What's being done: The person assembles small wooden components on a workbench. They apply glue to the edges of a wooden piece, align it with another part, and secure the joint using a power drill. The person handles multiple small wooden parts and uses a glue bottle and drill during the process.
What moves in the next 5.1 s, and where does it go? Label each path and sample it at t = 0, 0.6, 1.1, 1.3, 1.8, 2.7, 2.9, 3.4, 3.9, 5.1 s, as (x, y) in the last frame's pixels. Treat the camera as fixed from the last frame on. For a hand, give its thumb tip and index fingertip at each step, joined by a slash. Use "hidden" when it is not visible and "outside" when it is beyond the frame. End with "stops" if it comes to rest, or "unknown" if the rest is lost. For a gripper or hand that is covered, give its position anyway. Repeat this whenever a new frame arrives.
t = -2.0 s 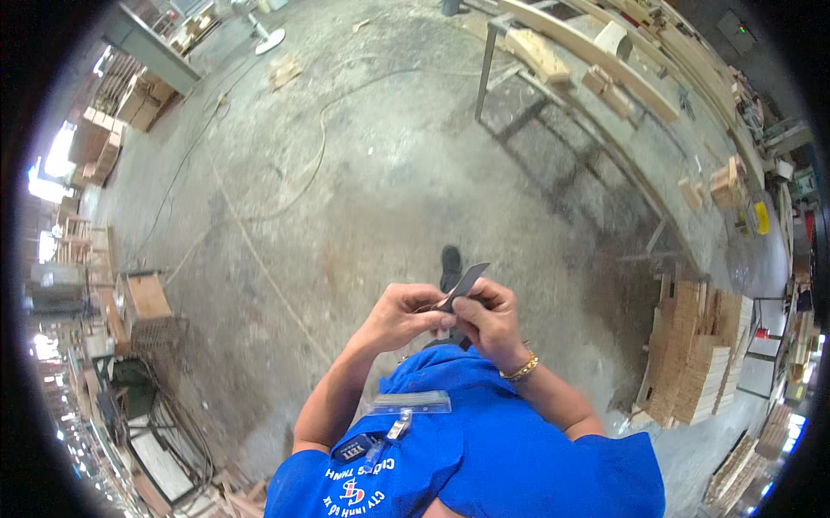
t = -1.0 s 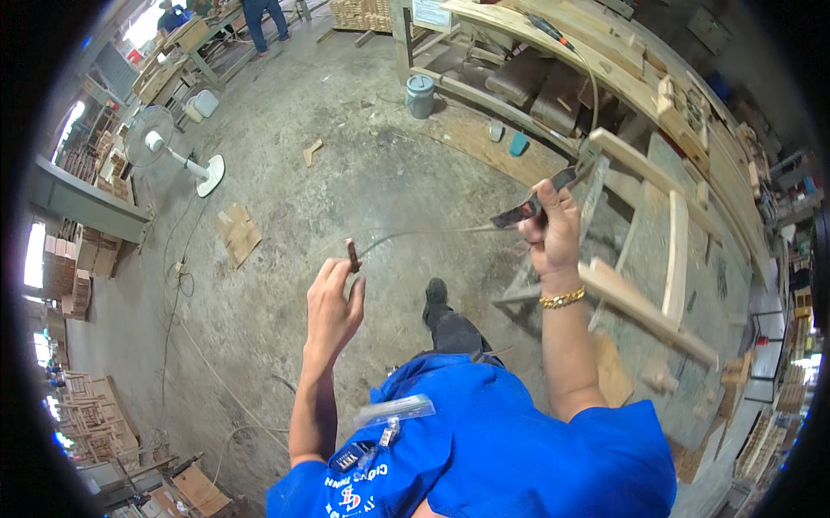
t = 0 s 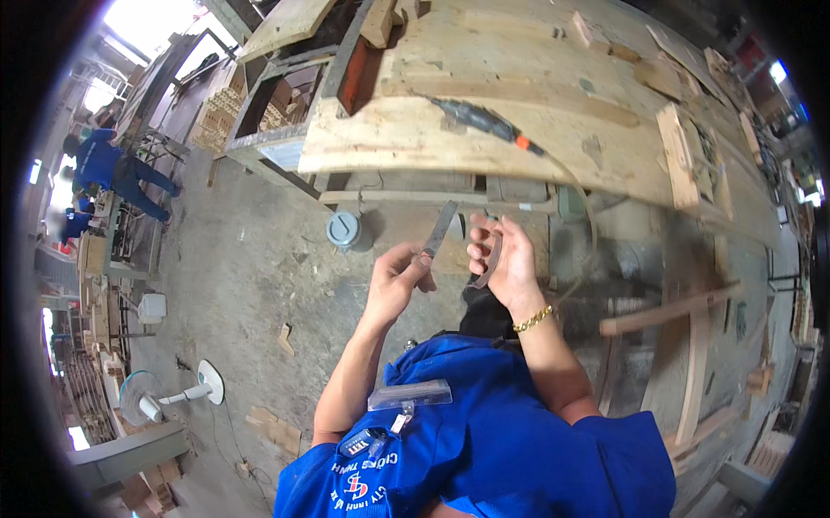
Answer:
flat grey strip with pinkish patches: (440, 231) (454, 100) (464, 79) (463, 82) (414, 70) (420, 77) (419, 75) (413, 74) (448, 42) (466, 30)
curved dark grey strip: (493, 259) (467, 87) (468, 57) (467, 58) (423, 47) (418, 14) (416, 14) (417, 9) (451, 15) (449, 9)
left hand: (428, 258)/(432, 254) (445, 123)/(453, 118) (458, 95)/(465, 89) (464, 94)/(469, 94) (418, 79)/(424, 85) (420, 84)/(417, 82) (419, 82)/(417, 81) (414, 81)/(416, 88) (440, 48)/(453, 54) (449, 50)/(439, 37)
right hand: (504, 218)/(477, 220) (479, 83)/(481, 78) (475, 57)/(478, 53) (470, 59)/(475, 54) (432, 44)/(432, 42) (415, 6)/outside (414, 6)/(418, 7) outside (451, 32)/(449, 39) (459, 34)/(454, 33)

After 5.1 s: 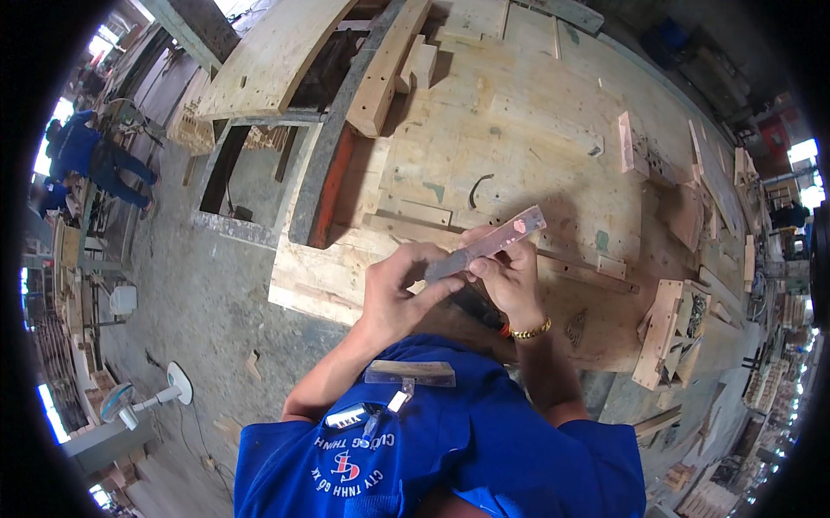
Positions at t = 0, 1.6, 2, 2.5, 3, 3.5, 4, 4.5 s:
flat grey strip with pinkish patches: (485, 245) (510, 288) (513, 282) (515, 289) (533, 286) (534, 315) (544, 328) (529, 312)
left hand: (450, 280)/(443, 252) (452, 281)/(456, 275) (448, 277)/(451, 280) (452, 280)/(454, 277) (472, 323)/(472, 292) (478, 331)/(472, 312) (484, 342)/(467, 332) (478, 325)/(465, 299)
right hand: (471, 262)/(466, 240) (468, 283)/(472, 272) (468, 282)/(470, 272) (458, 300)/(470, 272) (478, 302)/(493, 285) (477, 330)/(494, 291) (483, 339)/(494, 309) (484, 320)/(492, 298)

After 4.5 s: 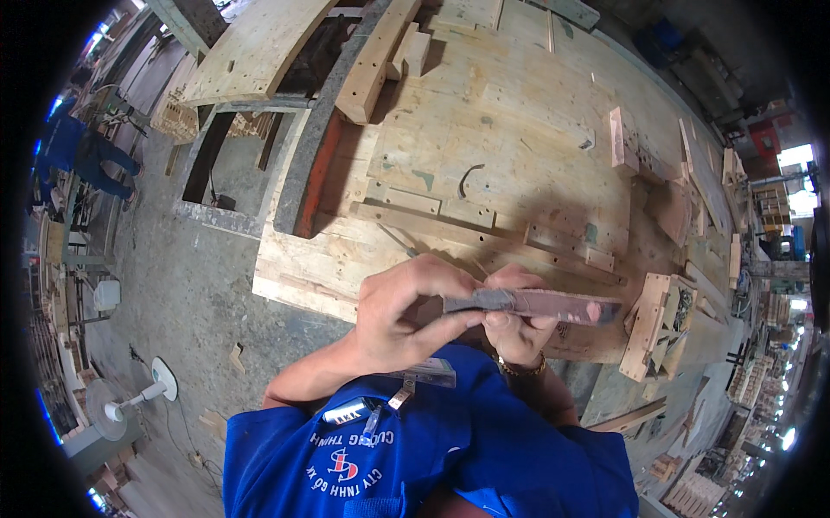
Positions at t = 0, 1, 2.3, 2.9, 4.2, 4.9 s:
flat grey strip with pinkish patches: (529, 304) (489, 258) (481, 275) (486, 268) (460, 443) outside
left hand: (476, 317)/(465, 291) (442, 272)/(452, 266) (463, 298)/(462, 302) (475, 302)/(477, 298) (437, 447)/(441, 446) outside
right hand: (483, 312)/(491, 290) (511, 243)/(501, 254) (510, 233)/(491, 249) (489, 245)/(495, 230) (440, 449)/(448, 450) outside

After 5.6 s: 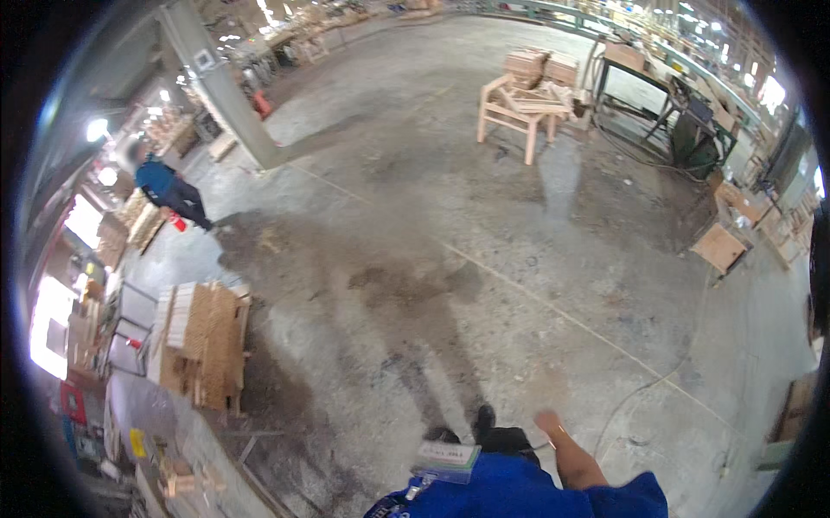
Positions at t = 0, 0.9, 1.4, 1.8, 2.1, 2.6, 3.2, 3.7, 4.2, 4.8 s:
left hand: (373, 489)/(371, 487) (348, 161)/(344, 167) (347, 111)/(345, 117) (359, 86)/(357, 91) (354, 85)/(353, 90) (351, 56)/(348, 59) (352, 47)/(351, 49) (365, 47)/(365, 48) (361, 35)/(361, 36) (363, 36)/(363, 37)
right hand: (511, 425)/(511, 425) (444, 178)/(448, 182) (414, 115)/(417, 119) (407, 84)/(409, 87) (384, 55)/(384, 57) (399, 74)/(401, 76) (390, 56)/(392, 58) (387, 38)/(388, 39) (391, 43)/(392, 44) (385, 32)/(385, 33)

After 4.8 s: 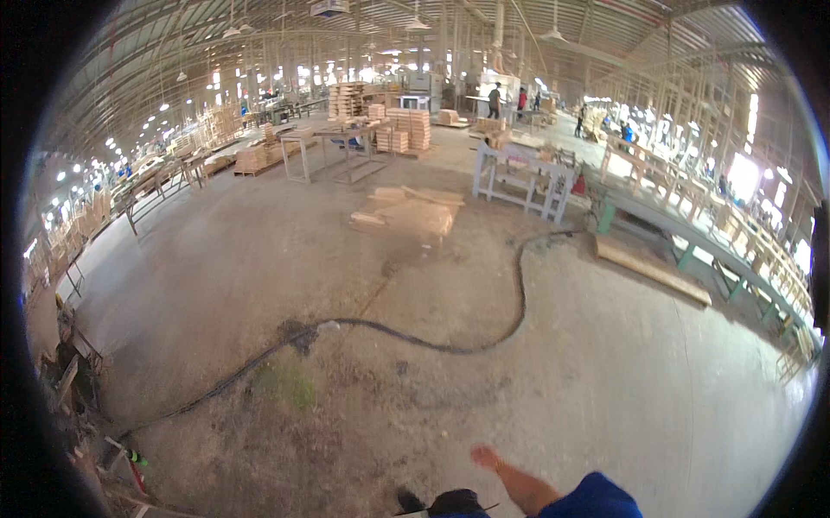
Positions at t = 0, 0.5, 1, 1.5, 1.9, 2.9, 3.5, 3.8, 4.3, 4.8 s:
narrow blue-grey strip: hidden hidden hidden hidden hidden hidden (371, 122) (347, 116) (335, 118) (320, 152)
left hand: (342, 514)/outside (315, 356)/(316, 362) (293, 245)/(294, 250) (300, 229)/(300, 233) (309, 176)/(308, 180) (341, 151)/(341, 153) (352, 150)/(352, 153) (346, 141)/(346, 143) (339, 119)/(335, 120) (322, 149)/(321, 151)
right hand: (465, 450)/(464, 451) (429, 357)/(430, 356) (385, 272)/(388, 275) (354, 191)/(354, 194) (359, 201)/(360, 204) (373, 121)/(373, 121) (372, 122)/(373, 123) (349, 115)/(347, 114) (335, 117)/(334, 115) (321, 153)/(320, 155)

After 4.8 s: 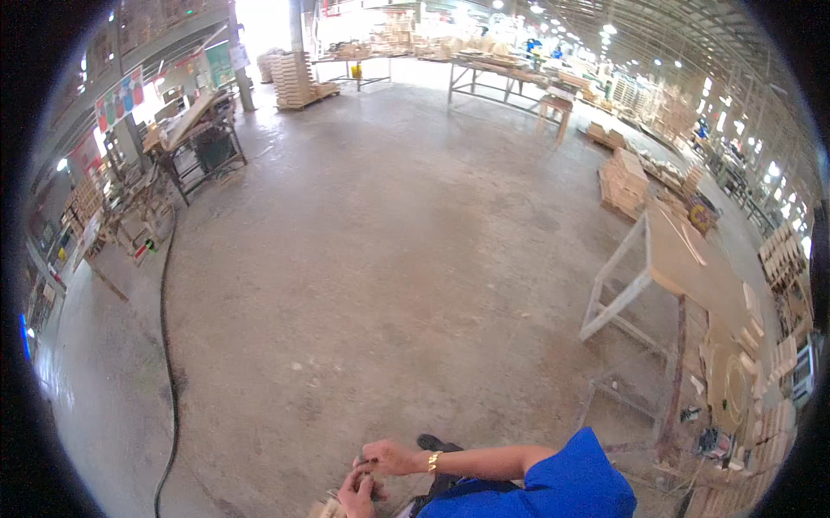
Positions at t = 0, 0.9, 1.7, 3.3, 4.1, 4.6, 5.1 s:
narrow blue-grey strip: (364, 464) (150, 330) hidden hidden hidden hidden hidden
left hand: (368, 476)/(369, 469) (132, 400)/(128, 401) (77, 369)/(78, 370) (57, 368)/(59, 371) (51, 357)/(53, 361) unknown
right hand: (360, 467)/(358, 462) (145, 334)/(150, 338) (141, 340)/(147, 340) (60, 323)/(62, 324) (50, 319)/(51, 320) (55, 318)/(56, 317) (47, 316)/(48, 316)

